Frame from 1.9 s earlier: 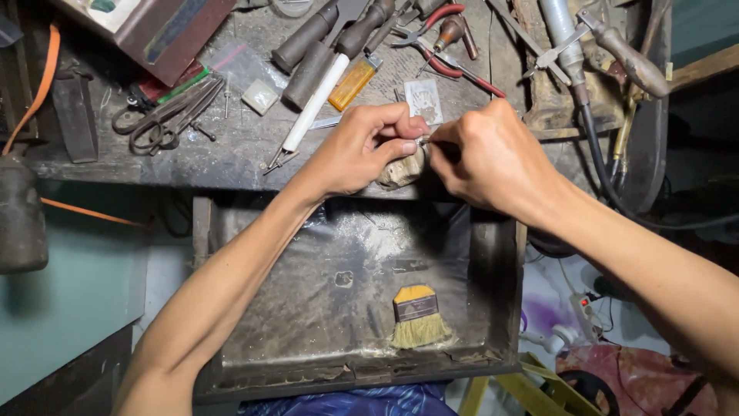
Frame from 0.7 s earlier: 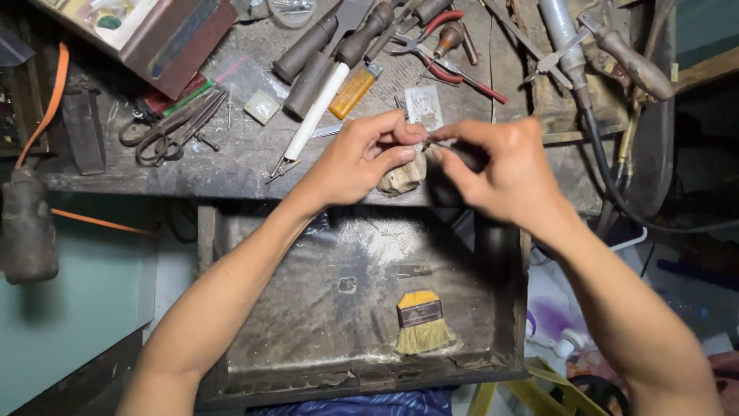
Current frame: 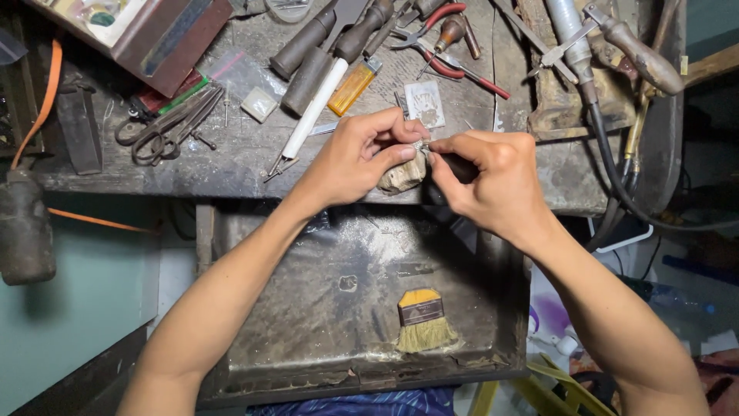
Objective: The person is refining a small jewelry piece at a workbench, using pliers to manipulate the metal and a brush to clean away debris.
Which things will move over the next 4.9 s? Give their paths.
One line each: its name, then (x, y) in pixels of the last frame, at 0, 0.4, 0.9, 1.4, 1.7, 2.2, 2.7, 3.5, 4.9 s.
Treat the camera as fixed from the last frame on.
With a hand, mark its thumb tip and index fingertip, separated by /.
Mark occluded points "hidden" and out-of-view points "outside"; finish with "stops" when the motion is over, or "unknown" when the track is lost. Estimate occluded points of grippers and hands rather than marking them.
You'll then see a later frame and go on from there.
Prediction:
small silver ring: (421, 147) (420, 148) (421, 147) (422, 147) (423, 148) (421, 147) (417, 146) (410, 136) (396, 144)
left hand: (416, 153)/(410, 148) (415, 152)/(409, 149) (416, 151)/(410, 148) (417, 154)/(412, 150) (417, 153)/(414, 148) (417, 154)/(413, 147) (414, 149)/(418, 139) (407, 149)/(403, 122) (412, 157)/(403, 138)
right hand: (435, 154)/(434, 155) (433, 152)/(433, 156) (439, 165)/(444, 169) (446, 175)/(453, 173) (441, 171)/(447, 176) (436, 163)/(429, 161) (450, 157)/(450, 151) (444, 76)/(439, 35) (458, 135)/(466, 153)

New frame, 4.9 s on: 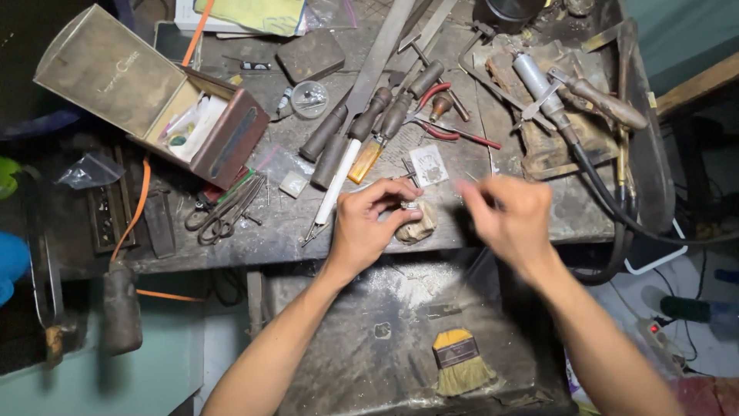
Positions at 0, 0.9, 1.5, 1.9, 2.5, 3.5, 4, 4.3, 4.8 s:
small silver ring: (409, 205) (414, 206) (406, 193) (411, 191) (412, 192) (415, 199) (407, 200) (400, 223) (425, 222)
short yellow-handled brush: (460, 361) (479, 235) (497, 191) (530, 150) (508, 117) (469, 111) stops
jeweler's saw with wooden handle: (543, 92) (543, 92) (543, 92) (543, 92) (543, 92) (553, 87) (571, 114) (491, 214) (445, 228)
left hand: (424, 213)/(414, 199) (418, 215)/(417, 196) (416, 206)/(419, 183) (407, 200)/(411, 172) (411, 202)/(413, 185) (413, 209)/(416, 189) (404, 210)/(411, 187) (394, 230)/(403, 212) (422, 227)/(425, 206)
right hand: (460, 189)/(470, 203) (486, 240)/(507, 218) (510, 182)/(542, 149) (546, 166)/(576, 142) (527, 129)/(553, 99) (595, 96)/(599, 66) (581, 186)/(576, 167) (480, 289)/(497, 242) (452, 284)/(446, 261)

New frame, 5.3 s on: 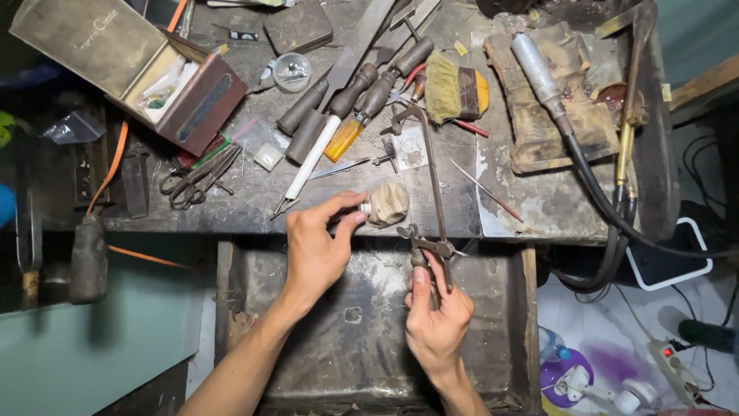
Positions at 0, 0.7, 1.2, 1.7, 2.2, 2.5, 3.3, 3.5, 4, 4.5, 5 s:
jeweler's saw with wooden handle: (425, 214) (384, 216) (380, 213) (368, 216) (368, 214) (374, 239) (375, 242) (373, 219) (376, 245) (376, 228) (377, 248)
left hand: (361, 214)/(364, 195) (359, 211)/(362, 208) stops
right hand: (418, 274)/(421, 252) (389, 271)/(388, 251) (382, 272)/(384, 249) (375, 276)/(381, 252) (376, 276)/(380, 251) (381, 298)/(388, 273) (380, 303)/(385, 280) (377, 283)/(380, 257) (380, 305)/(384, 283) (384, 289)/(384, 267) (385, 304)/(385, 288)

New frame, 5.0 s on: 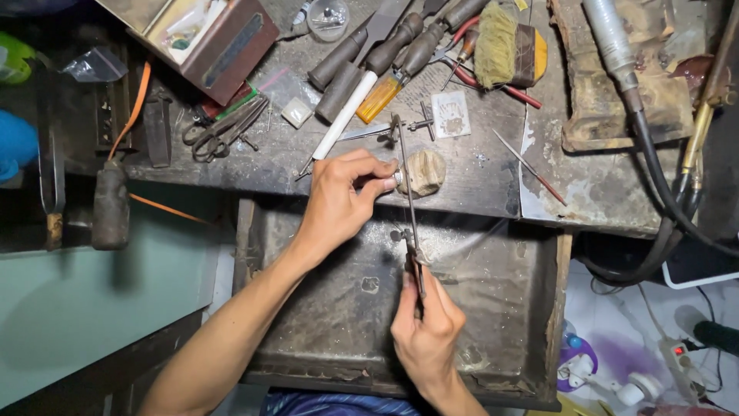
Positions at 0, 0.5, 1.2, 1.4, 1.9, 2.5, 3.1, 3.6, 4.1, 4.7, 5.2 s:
jeweler's saw with wooden handle: (410, 220) (423, 212) (419, 194) (421, 194) (418, 193) (418, 201) (419, 211) (417, 210) (419, 199) (420, 204) (421, 217)
right hand: (409, 279)/(411, 262) (418, 270)/(416, 251) (415, 257)/(417, 232) (415, 258)/(420, 231) (414, 258)/(418, 232) (419, 268)/(419, 248) (419, 276)/(423, 250) (413, 274)/(415, 248) (416, 264)/(420, 239) (416, 267)/(420, 242) (417, 278)/(419, 255)

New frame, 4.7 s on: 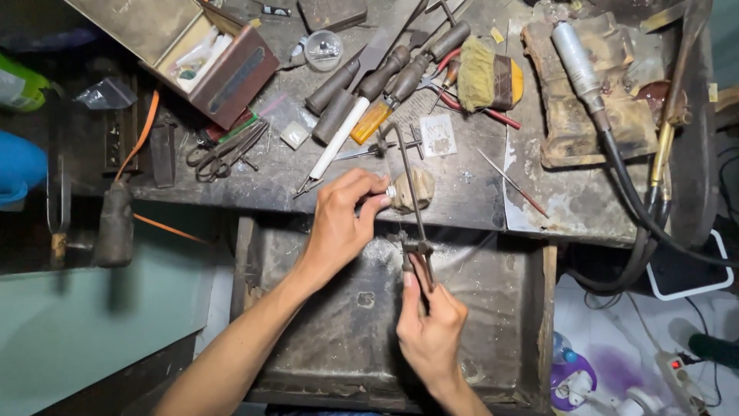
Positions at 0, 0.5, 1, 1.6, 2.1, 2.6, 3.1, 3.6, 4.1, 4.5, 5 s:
small silver ring: (390, 192) (391, 190) (390, 189) (391, 189) (390, 189) (390, 189) (391, 189) (401, 203) (417, 211) (412, 185) (410, 194)
jeweler's saw with wooden handle: (411, 218) (413, 231) (412, 236) (412, 238) (411, 239) (411, 238) (429, 239) (482, 175) (474, 126) (489, 169) (449, 213)
left hand: (386, 195)/(386, 193) (387, 195)/(388, 192) (386, 194)/(387, 190) (386, 194)/(387, 190) (385, 194)/(386, 190) (386, 191)/(387, 190) (386, 192)/(385, 191) (398, 210)/(402, 188) (415, 218)/(414, 201) (419, 192)/(398, 197) (427, 206)/(413, 189)
right hand: (409, 279)/(412, 255) (410, 289)/(412, 267) (410, 296)/(413, 274) (408, 298)/(412, 275) (406, 299)/(408, 276) (404, 296)/(408, 272) (413, 306)/(414, 290) (439, 248)/(464, 211) (432, 213)/(461, 159) (458, 244)/(480, 204) (433, 274)/(447, 241)

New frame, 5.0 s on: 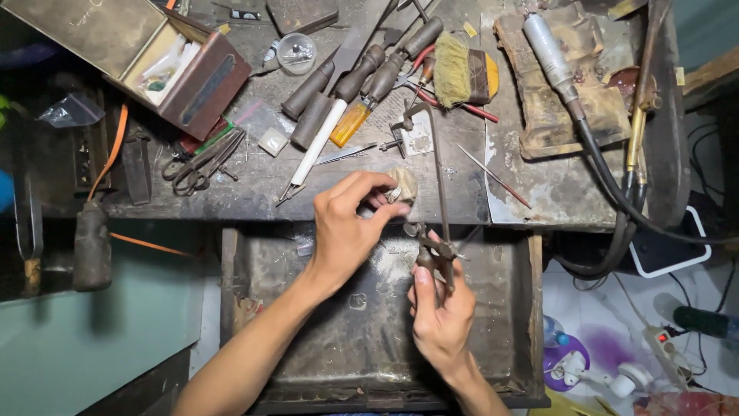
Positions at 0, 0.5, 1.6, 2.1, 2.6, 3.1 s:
small silver ring: (393, 194) (399, 193) (375, 197) (373, 194) (377, 195) (400, 188)
jeweler's saw with wooden handle: (433, 210) (431, 207) (418, 205) (403, 205) (420, 203) (430, 201)
left hand: (410, 206)/(395, 190) (399, 202)/(396, 189) (370, 197)/(371, 194) (365, 195)/(373, 188) (371, 194)/(376, 193) (400, 189)/(396, 190)
right hand: (422, 272)/(433, 238) (424, 266)/(426, 236) (412, 267)/(413, 238) (394, 265)/(395, 242) (407, 265)/(409, 242) (423, 261)/(424, 237)

